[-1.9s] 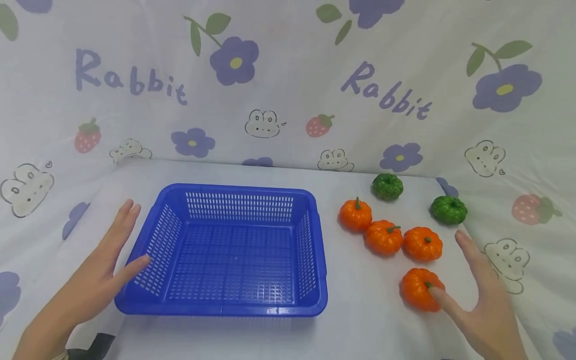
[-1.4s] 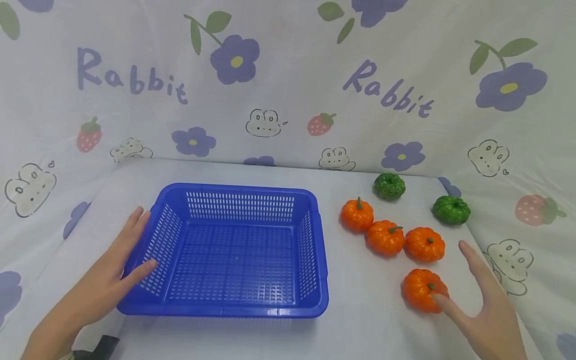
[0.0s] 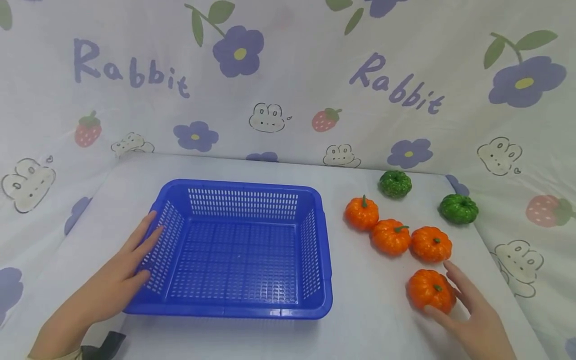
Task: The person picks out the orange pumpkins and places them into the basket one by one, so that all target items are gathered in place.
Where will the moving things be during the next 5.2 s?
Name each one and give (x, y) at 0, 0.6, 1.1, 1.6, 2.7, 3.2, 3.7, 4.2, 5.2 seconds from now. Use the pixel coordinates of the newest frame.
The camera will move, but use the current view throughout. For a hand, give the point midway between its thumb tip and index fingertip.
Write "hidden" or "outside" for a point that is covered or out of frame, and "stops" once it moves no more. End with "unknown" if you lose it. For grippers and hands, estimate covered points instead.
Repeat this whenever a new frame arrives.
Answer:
orange toy pumpkin: (430, 292) (430, 291) (430, 286) (423, 274) (408, 248) (398, 241) (390, 235) (381, 225) (352, 210)
right hand: (423, 270) (421, 275) (422, 272) (416, 263) (402, 238) (396, 235) (388, 228) (379, 220) (355, 206)

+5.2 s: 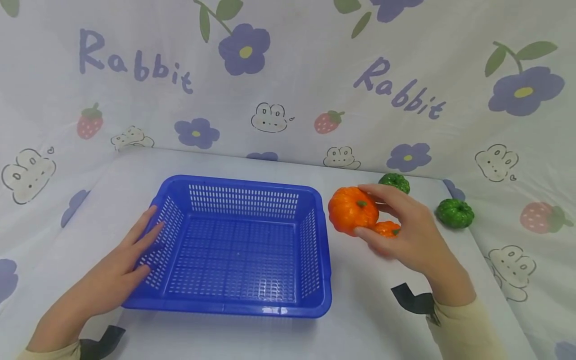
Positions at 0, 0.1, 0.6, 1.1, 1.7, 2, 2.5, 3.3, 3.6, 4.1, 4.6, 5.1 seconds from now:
orange toy pumpkin: (353, 211) (349, 209) (338, 207) (325, 205) (310, 200) (302, 198) (291, 196) (274, 194) (268, 193) (259, 191) (249, 191) (237, 191)
right hand: (355, 208) (352, 205) (340, 203) (330, 201) (315, 196) (308, 195) (297, 193) (281, 191) (275, 190) (267, 187) (257, 187) (246, 187)

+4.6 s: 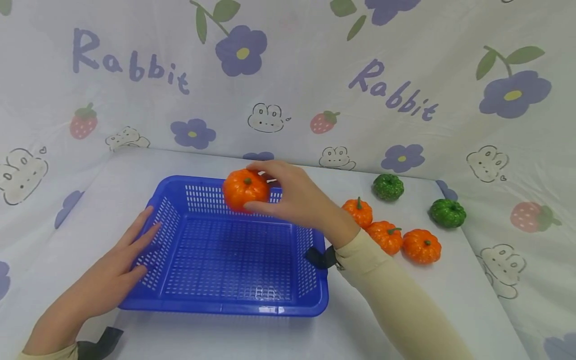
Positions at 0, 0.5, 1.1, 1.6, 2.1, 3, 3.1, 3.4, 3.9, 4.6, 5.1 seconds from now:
orange toy pumpkin: (246, 191) (234, 191) (222, 193) (211, 192) (203, 191) (192, 201) (192, 202) (193, 207) (193, 214) (193, 223) (194, 224)
right hand: (254, 188) (243, 188) (231, 190) (222, 189) (215, 188) (205, 197) (205, 198) (206, 202) (207, 209) (208, 217) (209, 211)

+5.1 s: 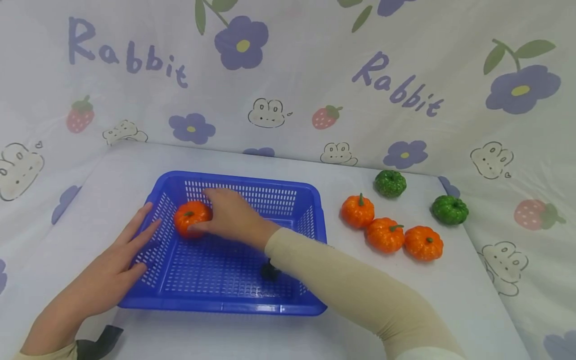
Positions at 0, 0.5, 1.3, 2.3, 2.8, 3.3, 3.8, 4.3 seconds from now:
right hand: (209, 207) (210, 189) (234, 179) (273, 181) (299, 188) (326, 193) (346, 198) (369, 204)

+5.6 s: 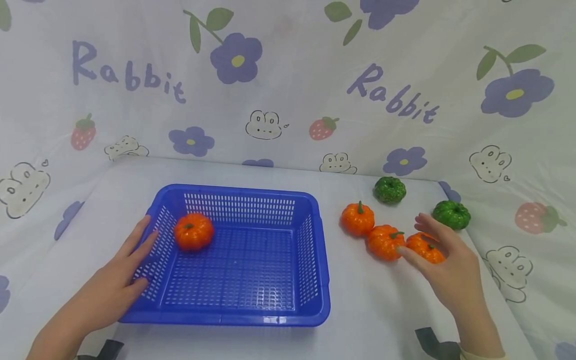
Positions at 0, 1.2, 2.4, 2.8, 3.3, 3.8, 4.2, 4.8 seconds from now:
orange toy pumpkin: (385, 242) (385, 242) (385, 242) (385, 242) (383, 242) (388, 242) (395, 236) (394, 227)
right hand: (401, 225) (396, 237) (390, 240) (390, 241) (391, 240) (396, 239) (403, 235) (404, 227)

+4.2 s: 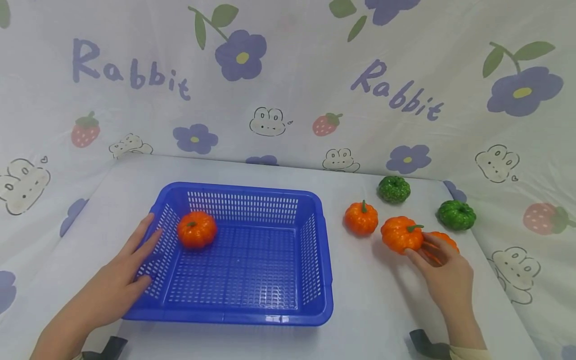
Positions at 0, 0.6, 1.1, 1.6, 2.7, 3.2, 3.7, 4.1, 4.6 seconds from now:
orange toy pumpkin: (401, 235) (402, 225) (398, 218) (389, 212) (359, 200) (342, 195) (327, 195) (311, 200) (302, 205)
right hand: (407, 235) (408, 227) (405, 221) (397, 214) (371, 204) (355, 198) (342, 197) (326, 200) (317, 204)

